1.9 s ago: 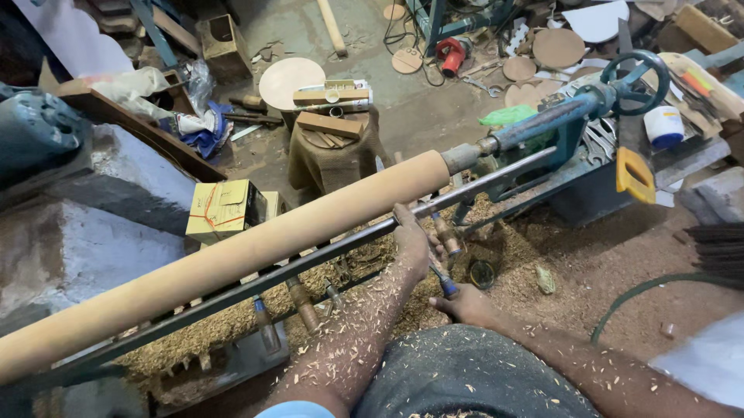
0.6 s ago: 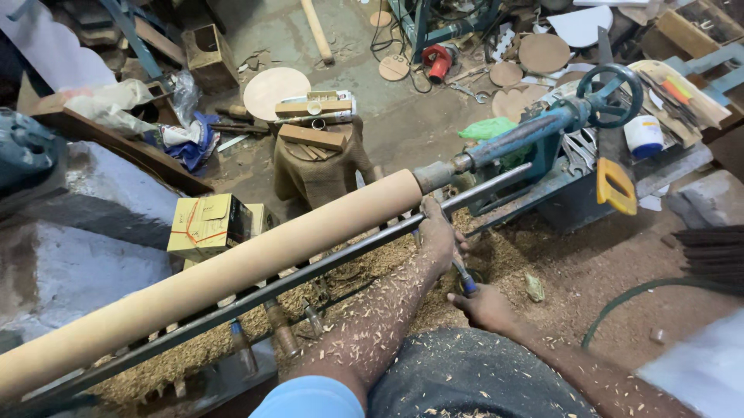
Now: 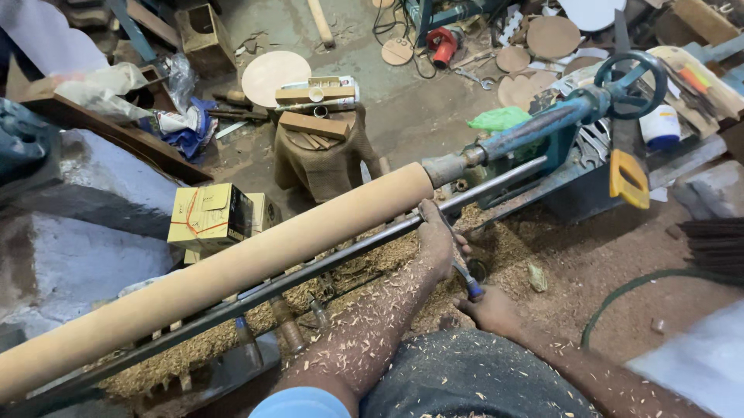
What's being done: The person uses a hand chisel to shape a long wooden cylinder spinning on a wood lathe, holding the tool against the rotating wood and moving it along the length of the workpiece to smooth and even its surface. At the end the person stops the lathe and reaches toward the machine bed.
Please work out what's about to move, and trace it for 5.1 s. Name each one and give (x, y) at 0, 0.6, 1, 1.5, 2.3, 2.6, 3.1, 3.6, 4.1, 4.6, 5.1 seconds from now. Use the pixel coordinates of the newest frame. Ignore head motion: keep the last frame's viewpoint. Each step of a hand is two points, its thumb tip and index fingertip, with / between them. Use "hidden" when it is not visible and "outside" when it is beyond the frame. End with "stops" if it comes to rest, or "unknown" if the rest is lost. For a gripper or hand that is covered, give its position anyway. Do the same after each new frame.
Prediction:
blue-handled turning chisel: (459, 266) (398, 306) (358, 339) (307, 376) (350, 348) (367, 331) (394, 318) (414, 309) (443, 302) (469, 285) (493, 273)
left hand: (422, 201)/(452, 229) (357, 242)/(387, 266) (311, 275)/(347, 298) (249, 314)/(286, 340) (298, 284)/(334, 313) (319, 268)/(352, 298) (350, 255)/(384, 284) (370, 244)/(404, 275) (404, 234)/(433, 262) (434, 219)/(464, 249) (455, 205)/(489, 244)
right hand: (454, 302)/(476, 313) (400, 344)/(422, 352) (360, 380)/(379, 393) (313, 414)/outside (353, 388)/(377, 392) (370, 371)/(393, 377) (393, 359)/(412, 365) (412, 347)/(432, 359) (439, 341)/(460, 352) (465, 326)/(486, 339) (487, 314)/(508, 326)

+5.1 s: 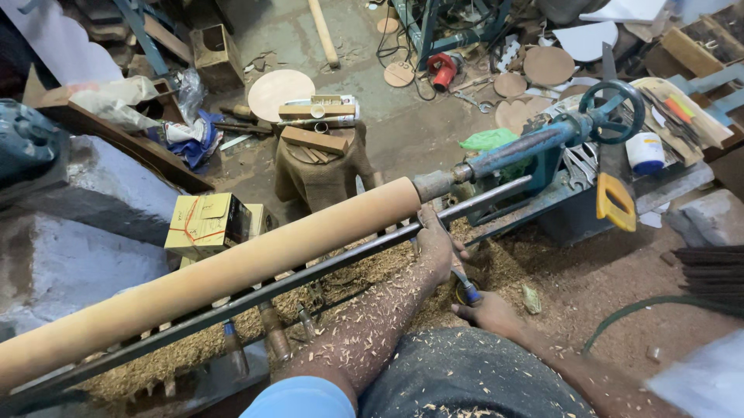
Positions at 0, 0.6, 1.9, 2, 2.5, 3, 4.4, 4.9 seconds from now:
blue-handled turning chisel: (457, 268) (440, 272) (460, 253) (460, 253) (463, 258) (430, 272) (389, 360) (372, 337)
left hand: (423, 205)/(452, 240) (404, 212)/(432, 239) (423, 195)/(453, 224) (427, 194)/(456, 224) (424, 201)/(454, 226) (392, 213)/(421, 237) (343, 326)/(348, 343) (331, 281)/(365, 303)
right hand: (452, 308)/(472, 320) (441, 317)/(460, 325) (459, 294)/(478, 305) (460, 295)/(479, 306) (464, 301)/(484, 313) (434, 316)/(454, 326) (415, 398)/(424, 391) (372, 385)/(389, 392)

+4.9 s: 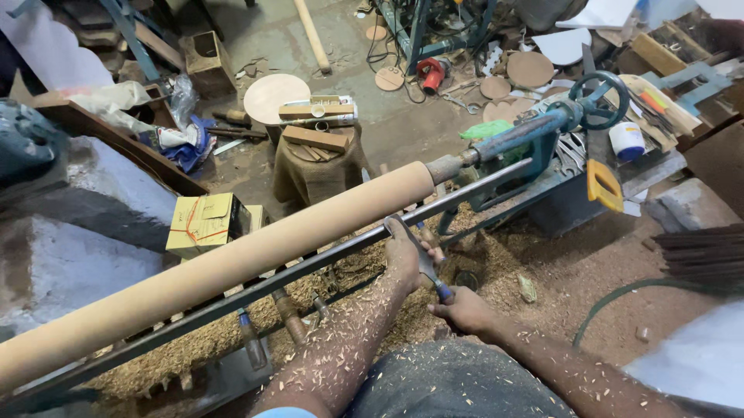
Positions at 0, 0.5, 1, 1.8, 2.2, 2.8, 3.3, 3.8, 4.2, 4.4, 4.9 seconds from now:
blue-handled turning chisel: (425, 266) (448, 236) (462, 225) (477, 229) (498, 234) (483, 215) (489, 204) (487, 207) (477, 215) (473, 218) (453, 236)
left hand: (386, 219)/(417, 237) (407, 188)/(435, 208) (424, 176)/(451, 198) (441, 177)/(464, 196) (452, 191)/(471, 205) (445, 167)/(471, 187) (452, 153)/(478, 175) (453, 154)/(476, 176) (442, 162)/(467, 184) (439, 165)/(464, 187) (415, 183)/(443, 203)
right hand: (428, 308)/(444, 313) (447, 273)/(462, 283) (463, 262)/(484, 272) (479, 267)/(497, 275) (513, 270)/(523, 266) (482, 252)/(501, 261) (488, 241)/(508, 249) (487, 246)/(504, 254) (477, 256)/(497, 264) (475, 259)/(492, 265) (458, 279)/(475, 286)

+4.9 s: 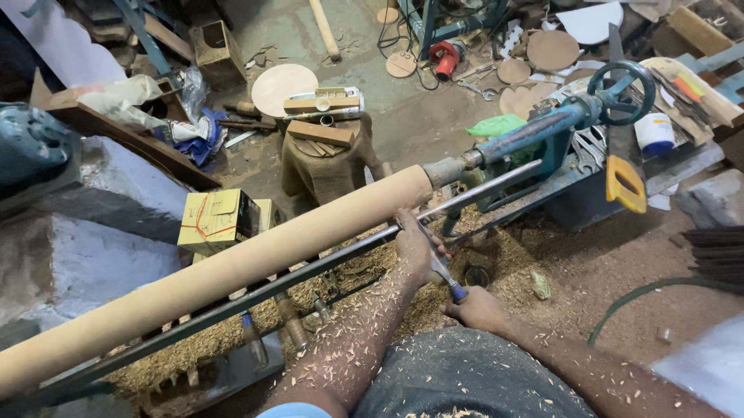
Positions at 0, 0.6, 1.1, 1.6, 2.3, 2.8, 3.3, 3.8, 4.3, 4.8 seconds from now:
blue-handled turning chisel: (438, 266) (411, 281) (438, 306) (390, 294) (413, 275) (425, 266) (387, 283) (345, 307) (307, 326) (278, 344)
left hand: (397, 210)/(427, 233) (374, 223)/(402, 248) (379, 259)/(400, 284) (345, 253)/(373, 266) (364, 222)/(393, 243) (383, 208)/(412, 233) (343, 226)/(372, 251) (301, 248)/(329, 272) (258, 268)/(284, 295) (224, 290)/(249, 317)
right hand: (444, 310)/(462, 317) (414, 325)/(436, 334) (471, 330)/(482, 328) (399, 336)/(415, 337) (416, 313)/(437, 317) (426, 303)/(444, 312) (391, 322)/(407, 325) (350, 343)/(365, 351) (315, 363)/(337, 368) (293, 378)/(313, 387)

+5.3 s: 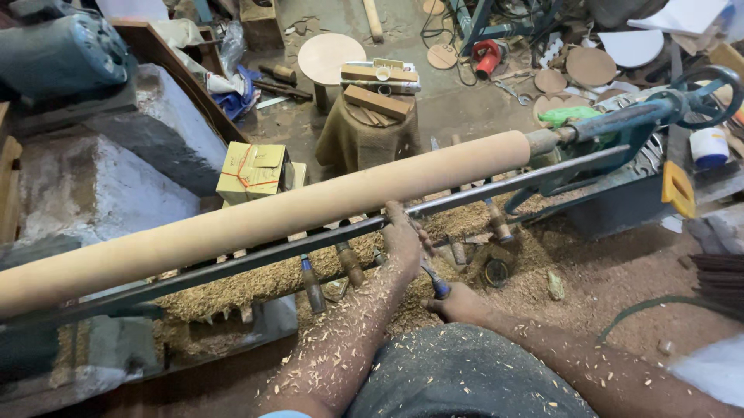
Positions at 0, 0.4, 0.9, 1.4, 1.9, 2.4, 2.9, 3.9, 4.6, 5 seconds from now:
blue-handled turning chisel: (425, 265) (414, 272) (431, 262) (444, 261) (464, 258) (465, 256) (443, 261) (415, 276) (453, 253) (457, 257)
left hand: (387, 202)/(416, 228) (368, 214)/(398, 239) (389, 201)/(419, 226) (407, 196)/(435, 222) (432, 192)/(456, 219) (434, 190)/(461, 218) (408, 197)/(436, 224) (365, 223)/(402, 244) (410, 191)/(441, 215) (411, 196)/(445, 221)
right hand: (425, 306)/(443, 314) (413, 313)/(434, 319) (427, 303)/(447, 308) (437, 301)/(455, 311) (457, 296)/(475, 310) (456, 293)/(475, 307) (441, 301)/(460, 310) (419, 317)/(442, 317) (448, 293)/(468, 298) (454, 298)/(474, 303)

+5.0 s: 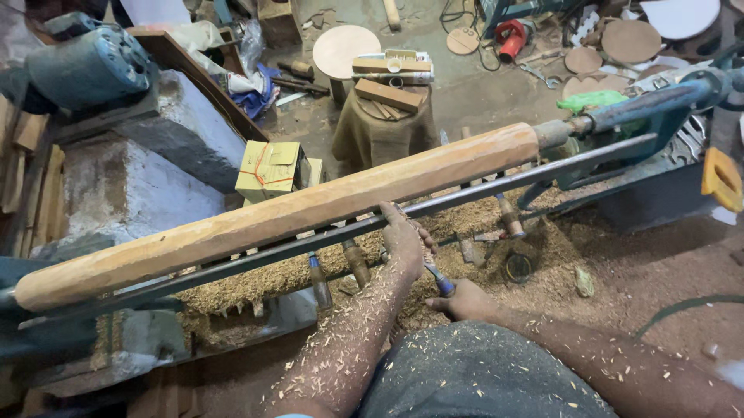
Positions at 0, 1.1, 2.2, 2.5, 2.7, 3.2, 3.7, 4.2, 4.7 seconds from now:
blue-handled turning chisel: (429, 264) (421, 280) (443, 250) (455, 244) (464, 242) (480, 240) (486, 245) (476, 248) (480, 242)
left hand: (378, 202)/(414, 227) (376, 231)/(409, 245) (400, 185)/(431, 212) (416, 180)/(446, 207) (427, 177)/(455, 203) (444, 175)/(474, 203) (449, 181)/(479, 208) (434, 189)/(466, 212) (443, 179)/(471, 204)
right hand: (429, 305)/(450, 309) (425, 321)/(446, 322) (439, 286)/(459, 294) (451, 282)/(470, 291) (459, 280)/(477, 289) (477, 280)/(497, 289) (483, 288)/(503, 294) (476, 290)/(494, 294) (475, 282)/(492, 289)

